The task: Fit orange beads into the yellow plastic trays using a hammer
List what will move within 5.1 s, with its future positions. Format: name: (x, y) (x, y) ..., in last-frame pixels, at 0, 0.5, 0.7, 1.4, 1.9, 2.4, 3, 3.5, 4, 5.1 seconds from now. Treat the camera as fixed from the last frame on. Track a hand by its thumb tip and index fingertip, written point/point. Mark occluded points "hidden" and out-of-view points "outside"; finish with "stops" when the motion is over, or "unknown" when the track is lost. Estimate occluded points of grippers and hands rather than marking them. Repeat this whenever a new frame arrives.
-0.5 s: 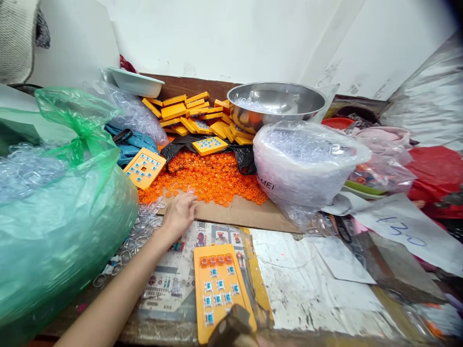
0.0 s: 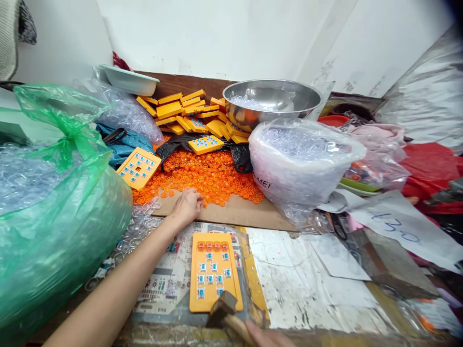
wooden-handled hammer: hidden (271, 273) (251, 269) (266, 263) (256, 255) (260, 272) (250, 269) (248, 265) (263, 272) (229, 283)
left hand: (204, 201)/(203, 201) (225, 257)/(236, 232) (225, 254)/(238, 228) (224, 255)/(240, 228) (222, 255)/(226, 221) (221, 254)/(223, 219) (222, 252)/(223, 217) (221, 253)/(219, 219) (174, 229)/(180, 231) (196, 268)/(201, 235)

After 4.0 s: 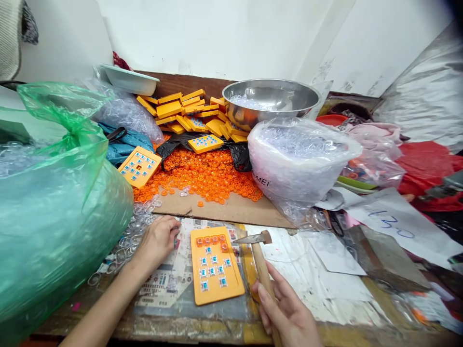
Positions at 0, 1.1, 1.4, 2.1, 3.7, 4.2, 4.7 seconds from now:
wooden-handled hammer: (261, 267) (227, 277) (248, 260) (247, 259) (264, 263) (239, 273) (249, 272)
left hand: (174, 226)/(180, 228) (195, 263)/(200, 231) (194, 207)/(199, 204) (214, 205)/(213, 207) (213, 258)/(220, 228) (209, 260)/(213, 227) (207, 252)/(209, 221)
right hand: (263, 280)/(261, 261) (250, 303)/(235, 273) (248, 271)/(251, 253) (246, 272)/(249, 254) (265, 287)/(264, 266) (262, 302)/(251, 278) (259, 291)/(254, 268)

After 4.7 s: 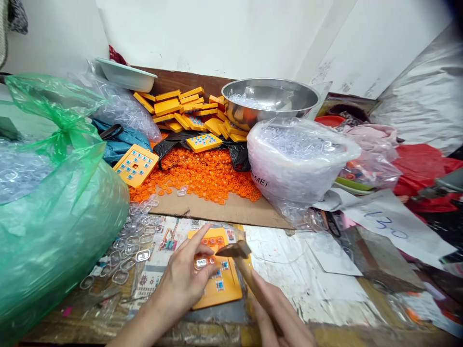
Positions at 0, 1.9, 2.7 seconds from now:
wooden-handled hammer: (247, 274) (252, 274) (261, 268)
left hand: (205, 254)/(207, 222) (192, 234)/(198, 226) (211, 215)/(213, 217)

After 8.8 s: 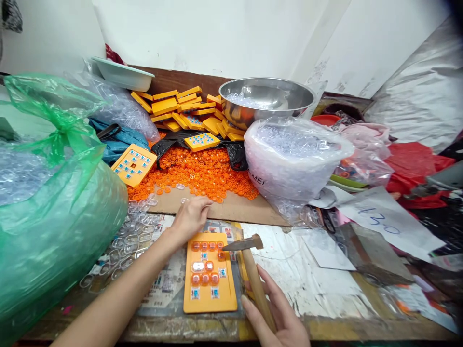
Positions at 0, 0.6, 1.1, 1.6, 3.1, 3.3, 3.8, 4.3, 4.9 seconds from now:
wooden-handled hammer: hidden hidden hidden (259, 279) (306, 284) stops
long clear plastic cover: hidden hidden hidden hidden (247, 266) (211, 291) (215, 291) (212, 289) (218, 292)
left hand: (209, 208)/(214, 208) (198, 261)/(209, 234) (188, 297)/(188, 262) (185, 285)/(181, 250) (184, 272)/(185, 248) (190, 284)/(188, 252) (198, 283)/(197, 252) (197, 285)/(197, 253) (201, 278)/(188, 249)

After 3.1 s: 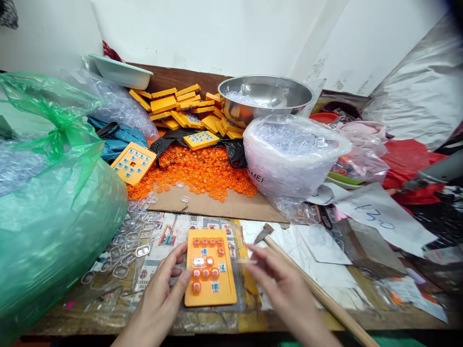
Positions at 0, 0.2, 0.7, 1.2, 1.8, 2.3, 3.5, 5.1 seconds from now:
yellow plastic tray: (210, 267) (209, 267) (210, 266) (210, 265) (210, 266) (217, 284) (217, 297) (208, 273)
long clear plastic cover: (246, 261) (211, 286) (215, 286) (212, 284) (218, 286) (225, 309) (227, 330) (215, 297)
left hand: (184, 268)/(185, 245) (190, 279)/(188, 249) (199, 278)/(197, 248) (197, 281)/(197, 250) (201, 274)/(188, 246) (207, 260)/(202, 247) (205, 275)/(209, 259) (195, 251)/(197, 243)
right hand: (252, 258)/(246, 246) (216, 290)/(215, 286) (225, 292)/(220, 283) (221, 292)/(216, 286) (227, 289)/(227, 258) (283, 228)/(283, 219) (224, 276)/(239, 245) unknown

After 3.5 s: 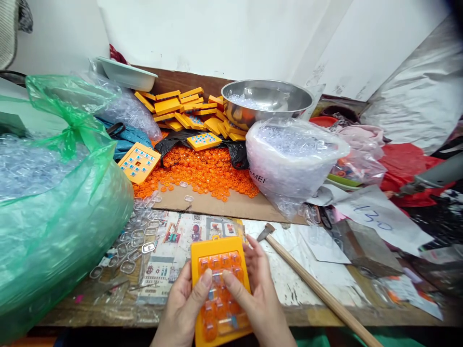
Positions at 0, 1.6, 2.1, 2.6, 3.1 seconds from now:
yellow plastic tray: (222, 291) (212, 269) (212, 269) (213, 272) (209, 269)
long clear plastic cover: (232, 323) (219, 292) (220, 292) (220, 295) hidden
clear plastic cap: hidden hidden (245, 256) (243, 277) (226, 273)
left hand: (212, 269)/(214, 255) (200, 248)/(201, 241) (210, 259)/(205, 237) (214, 264)/(208, 244) (216, 273)/(200, 251)

